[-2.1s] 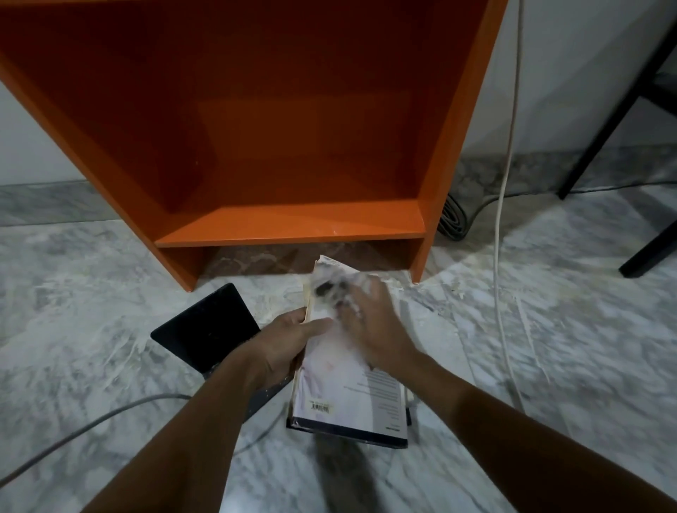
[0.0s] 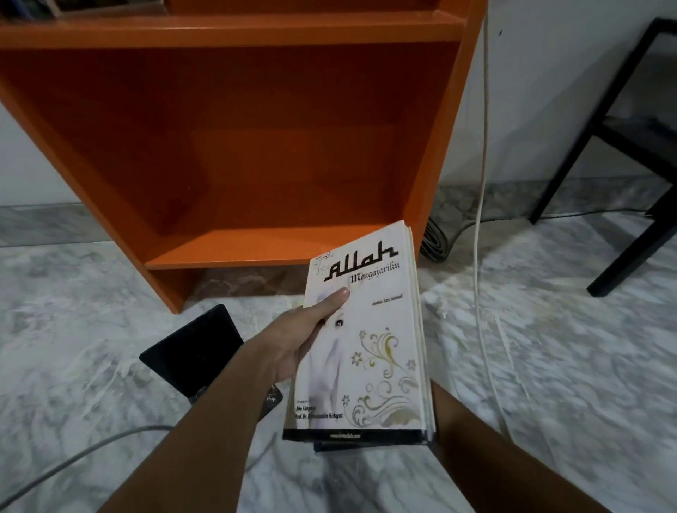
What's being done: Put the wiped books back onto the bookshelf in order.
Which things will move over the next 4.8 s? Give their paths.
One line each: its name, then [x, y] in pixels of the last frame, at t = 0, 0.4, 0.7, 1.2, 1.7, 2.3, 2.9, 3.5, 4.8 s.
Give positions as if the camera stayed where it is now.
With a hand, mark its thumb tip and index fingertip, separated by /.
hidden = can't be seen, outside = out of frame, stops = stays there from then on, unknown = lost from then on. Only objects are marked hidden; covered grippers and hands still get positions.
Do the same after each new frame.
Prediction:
white book titled Allah Mengajariku: [362, 341] [340, 334] [318, 335] [336, 360] [331, 363] [311, 340] [315, 312] outside outside
checkered cloth: hidden [418, 299] [296, 340] [354, 276] [364, 276] [362, 313] [360, 187] [281, 107] [170, 92]
left hand: [351, 297]/[355, 312] [305, 277]/[312, 280] [296, 286]/[293, 284] [320, 311]/[321, 298] [309, 309]/[314, 299] [287, 285]/[293, 280] [302, 238]/[314, 228] outside outside

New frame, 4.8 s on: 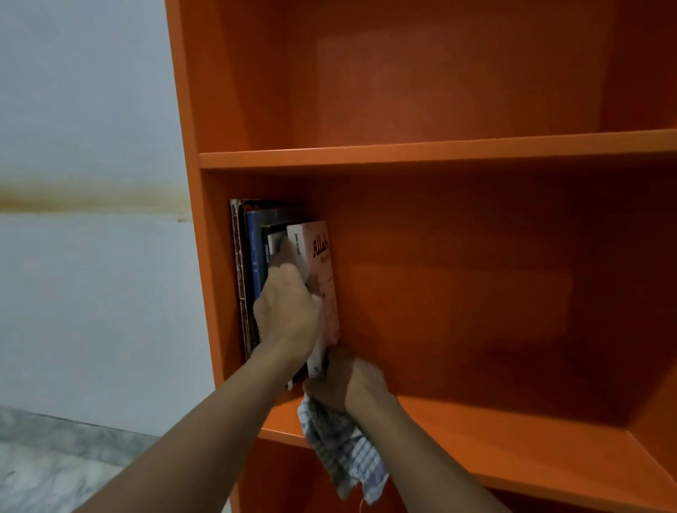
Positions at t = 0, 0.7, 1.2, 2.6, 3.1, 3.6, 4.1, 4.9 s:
white book titled Allah Mengajariku: [318, 294] [318, 295] [323, 300] [327, 315] hidden hidden hidden hidden
checkered cloth: [344, 444] [339, 431] [361, 434] outside outside outside outside outside
left hand: [310, 280]/[304, 269] [312, 275]/[299, 219] [311, 275]/[298, 220] [425, 507]/outside outside outside outside outside
right hand: [304, 378]/[326, 365] [299, 378]/[313, 343] [329, 366]/[332, 371] outside outside outside outside outside

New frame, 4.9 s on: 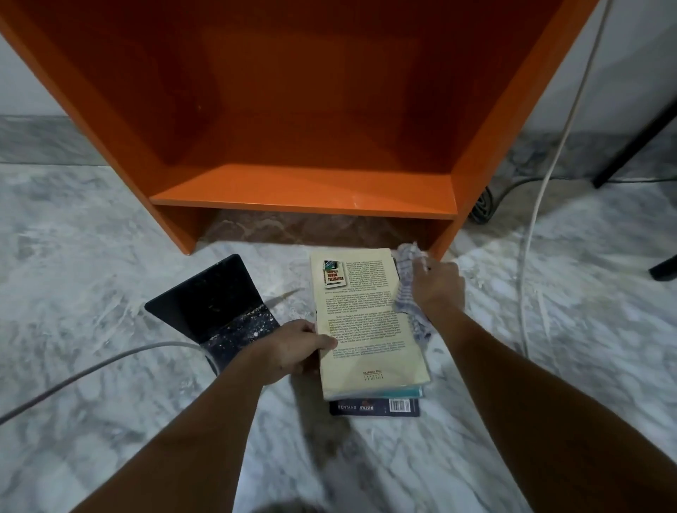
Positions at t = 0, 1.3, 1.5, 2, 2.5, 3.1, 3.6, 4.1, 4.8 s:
checkered cloth: [411, 288] [383, 273] [375, 246] [326, 288] [416, 263] [410, 254] [418, 334] [404, 258] hidden
cream book titled Kompilasi Hukum Telematika: [365, 322] [337, 300] [339, 283] [376, 275] [336, 288] [338, 289] [345, 288] [317, 229] hidden
left hand: [339, 341]/[328, 342] [358, 181]/[306, 193] [358, 123]/[352, 167] [331, 241]/[341, 257] [290, 254]/[298, 262] [294, 251]/[304, 256] [299, 248]/[305, 255] [282, 130]/[278, 157] unknown
right hand: [418, 254]/[419, 266] [358, 248]/[357, 242] [350, 223]/[356, 227] [322, 310]/[333, 273] [406, 266]/[409, 266] [413, 241]/[412, 251] [431, 287]/[434, 292] [399, 213]/[398, 206] unknown

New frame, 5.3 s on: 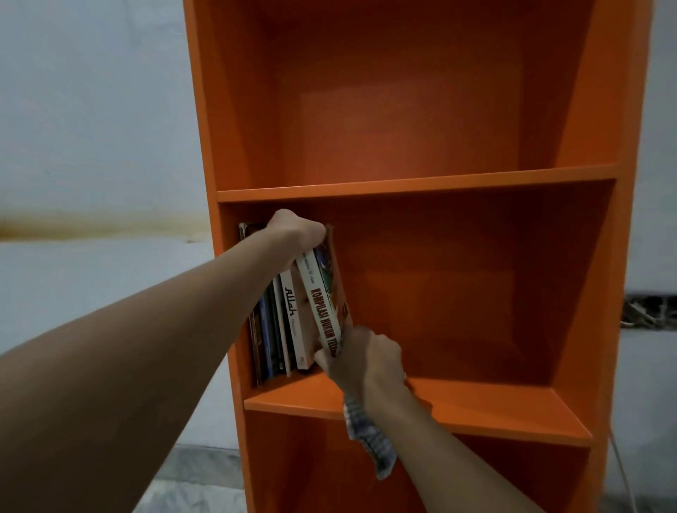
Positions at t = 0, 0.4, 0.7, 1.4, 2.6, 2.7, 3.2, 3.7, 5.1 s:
checkered cloth: [369, 432] [340, 403] [348, 405] [360, 403] outside outside outside outside outside
cream book titled Kompilasi Hukum Telematika: [325, 294] [326, 297] [324, 301] [328, 302] [344, 372] [344, 372] hidden hidden hidden
left hand: [319, 235]/[311, 241] [327, 268]/[326, 254] [325, 288]/[320, 250] [321, 292]/[319, 253] outside outside outside outside outside
right hand: [316, 340]/[339, 337] [304, 334]/[314, 336] [313, 367]/[333, 333] [334, 348]/[338, 349] outside outside outside outside outside

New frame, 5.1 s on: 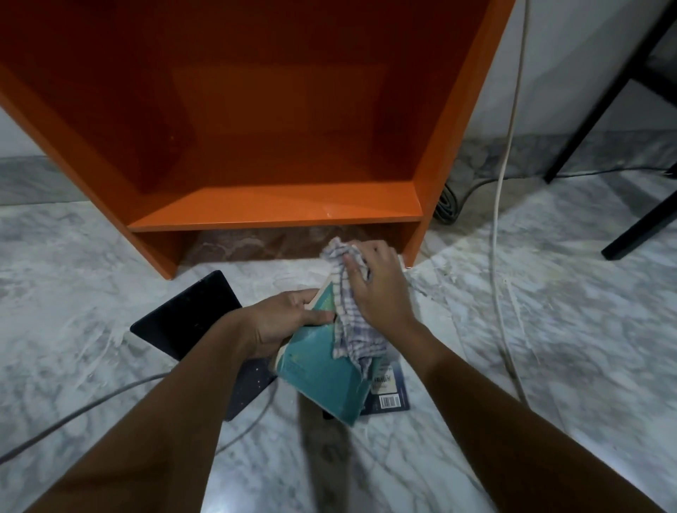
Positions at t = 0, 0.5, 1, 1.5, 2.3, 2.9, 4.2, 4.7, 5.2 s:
checkered cloth: [352, 312] [294, 359] [366, 302] [383, 318] [280, 300] [311, 314] [334, 296] [237, 134] outside
teal book titled Arbitrase Online: [330, 354] [331, 298] [324, 308] [324, 295] [318, 251] [334, 286] [277, 235] [193, 112] outside
left hand: [332, 319]/[341, 314] [307, 278]/[317, 287] [312, 289]/[324, 291] [296, 277]/[311, 275] [261, 209]/[305, 247] [274, 221]/[315, 254] [205, 122]/[236, 166] unknown
right hand: [349, 252]/[348, 243] [290, 305]/[295, 301] [381, 239]/[379, 243] [388, 254]/[375, 270] [259, 279]/[260, 257] [288, 245]/[281, 238] [340, 234]/[341, 245] outside outside

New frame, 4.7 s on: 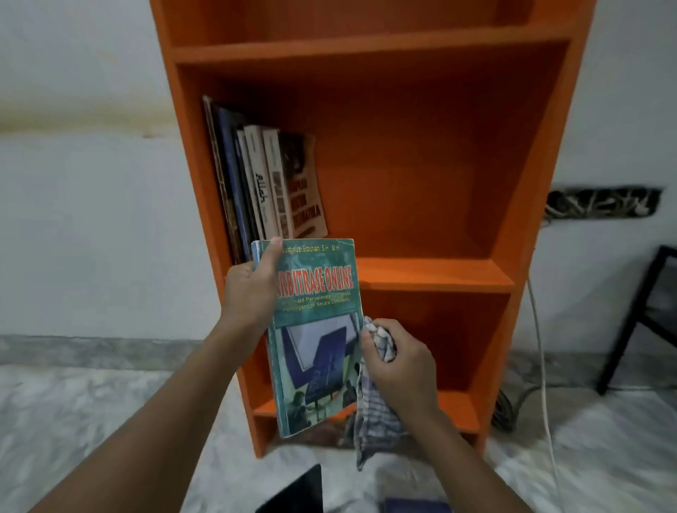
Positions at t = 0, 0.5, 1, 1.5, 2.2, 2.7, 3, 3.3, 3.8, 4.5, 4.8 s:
checkered cloth: [374, 397] [366, 282] [337, 295] [330, 285] [333, 286] [341, 285] [349, 275] [378, 311] outside outside outside
teal book titled Arbitrase Online: [312, 330] [318, 214] [300, 222] [296, 219] [299, 222] [303, 219] [302, 216] [303, 206] [303, 206] hidden hidden
dark blue paperback book: [417, 506] [417, 506] [417, 506] [417, 506] [417, 506] [417, 506] [417, 506] [417, 506] [417, 506] [417, 506] outside
left hand: [283, 238]/[301, 271] [269, 100]/[285, 147] [308, 143]/[291, 137] [294, 157]/[286, 136] [306, 173]/[293, 129] [298, 182]/[289, 144] [308, 175]/[296, 155] [340, 221]/[342, 233] [402, 471]/[401, 482] outside outside
right hand: [363, 332]/[363, 331] [329, 208]/[341, 204] [305, 240]/[320, 239] [294, 245]/[309, 215] [306, 243]/[317, 231] [315, 237]/[319, 227] [333, 225]/[341, 233] [345, 246]/[348, 263] [421, 479]/[427, 494] outside outside

